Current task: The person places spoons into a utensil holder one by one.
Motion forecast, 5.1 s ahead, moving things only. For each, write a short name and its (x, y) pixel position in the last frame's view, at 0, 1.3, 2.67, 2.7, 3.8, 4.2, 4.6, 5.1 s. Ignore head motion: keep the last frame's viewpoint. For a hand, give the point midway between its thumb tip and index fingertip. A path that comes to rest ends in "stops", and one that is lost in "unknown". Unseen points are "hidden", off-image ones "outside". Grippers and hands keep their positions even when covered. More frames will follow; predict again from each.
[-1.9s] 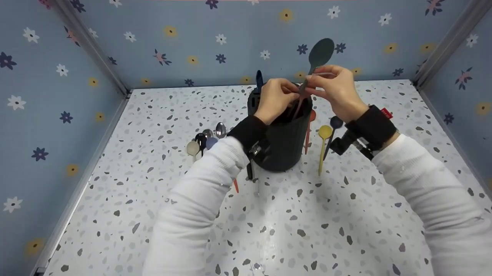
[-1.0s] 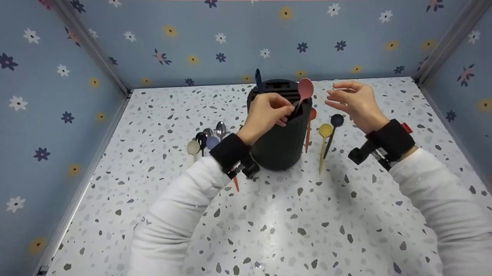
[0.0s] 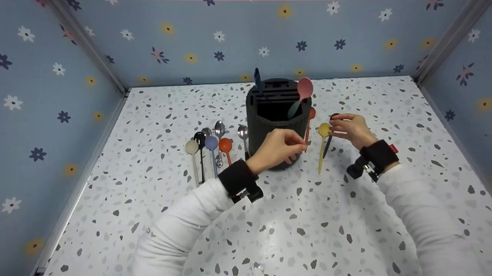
yellow spoon: (322, 145) (323, 145) (320, 149) (320, 149) (309, 165) (308, 167) (310, 169) (311, 170)
left hand: (301, 144) (299, 164) (298, 176) (297, 176) (297, 176) (299, 179) (300, 184) (301, 184)
right hand: (325, 117) (319, 135) (314, 143) (314, 143) (304, 158) (302, 162) stops

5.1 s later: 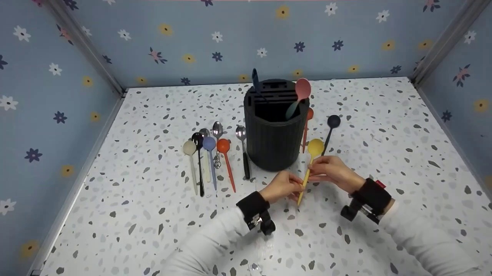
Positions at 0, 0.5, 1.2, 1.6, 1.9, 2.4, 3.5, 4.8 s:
yellow spoon: (309, 170) (311, 162) (313, 151) (314, 143) (314, 136) (313, 125) (315, 85) (304, 72)
left hand: (299, 184) (300, 176) (301, 166) (300, 160) (300, 154) (299, 142) (296, 107) (289, 88)
right hand: (303, 164) (306, 154) (308, 143) (310, 136) (315, 129) (310, 118) (313, 79) (302, 60)

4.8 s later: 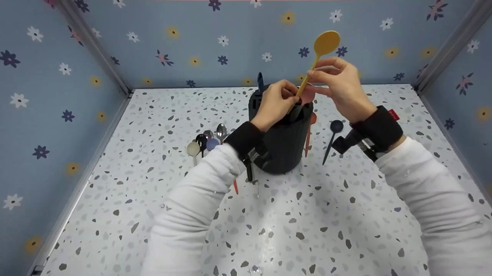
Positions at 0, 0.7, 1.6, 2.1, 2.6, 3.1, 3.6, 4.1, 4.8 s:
yellow spoon: (308, 77) (298, 78) (292, 105) stops
left hand: (293, 92) (287, 91) (285, 112) (287, 128) (296, 150) (297, 164) (294, 172) (294, 177) (294, 182)
right hand: (307, 66) (299, 69) (332, 82) (336, 92) (331, 112) (328, 126) (329, 132) (328, 136) (325, 138)

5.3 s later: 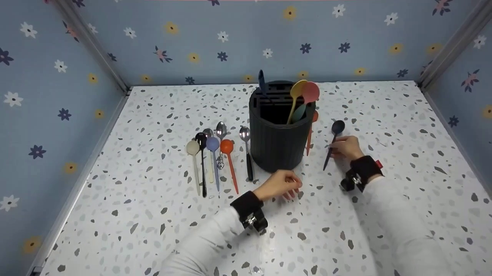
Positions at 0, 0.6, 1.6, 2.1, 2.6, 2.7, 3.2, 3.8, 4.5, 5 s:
dark navy spoon: (333, 142) (328, 148) (313, 164) (312, 166) (313, 165) (314, 164) (316, 161) (321, 148) (325, 118) (323, 94)
left hand: (295, 182) (296, 181) (297, 181) (298, 184) (300, 183) (301, 183) (302, 180) (304, 169) (305, 143) (303, 119)
right hand: (325, 140) (322, 145) (310, 160) (306, 163) (310, 161) (311, 160) (313, 156) (322, 145) (324, 116) (320, 90)

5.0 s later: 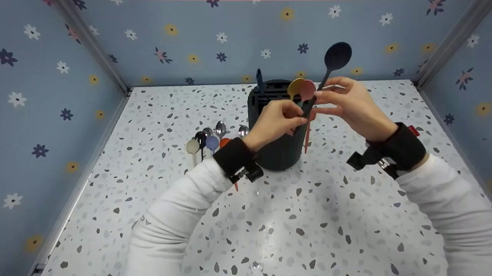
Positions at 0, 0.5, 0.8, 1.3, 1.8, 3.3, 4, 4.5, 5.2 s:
dark navy spoon: (318, 90) (317, 73) (311, 73) (302, 78) (279, 94) stops
bright orange spoon: (225, 143) (225, 143) (225, 143) (225, 143) (225, 143) (225, 143) (225, 143) (231, 162) (231, 162)
left hand: (299, 115) (297, 97) (292, 95) (287, 94) (275, 100) (238, 135) (228, 145) (223, 151) (224, 154)
right hand: (316, 87) (313, 69) (308, 67) (297, 75) (310, 82) (306, 135) (296, 156) (287, 164) (278, 171)

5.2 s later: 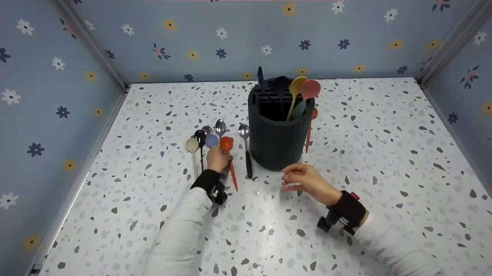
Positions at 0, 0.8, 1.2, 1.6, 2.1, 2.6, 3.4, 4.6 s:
bright orange spoon: (231, 163) (237, 164) (241, 165) (245, 166) (248, 167) (249, 166) (248, 161) (244, 119)
left hand: (224, 153) (230, 153) (235, 154) (239, 155) (243, 156) (242, 153) (244, 139) (242, 93)
right hand: (279, 171) (270, 176) (268, 176) (264, 177) (253, 179) (252, 177) (255, 166) (256, 124)

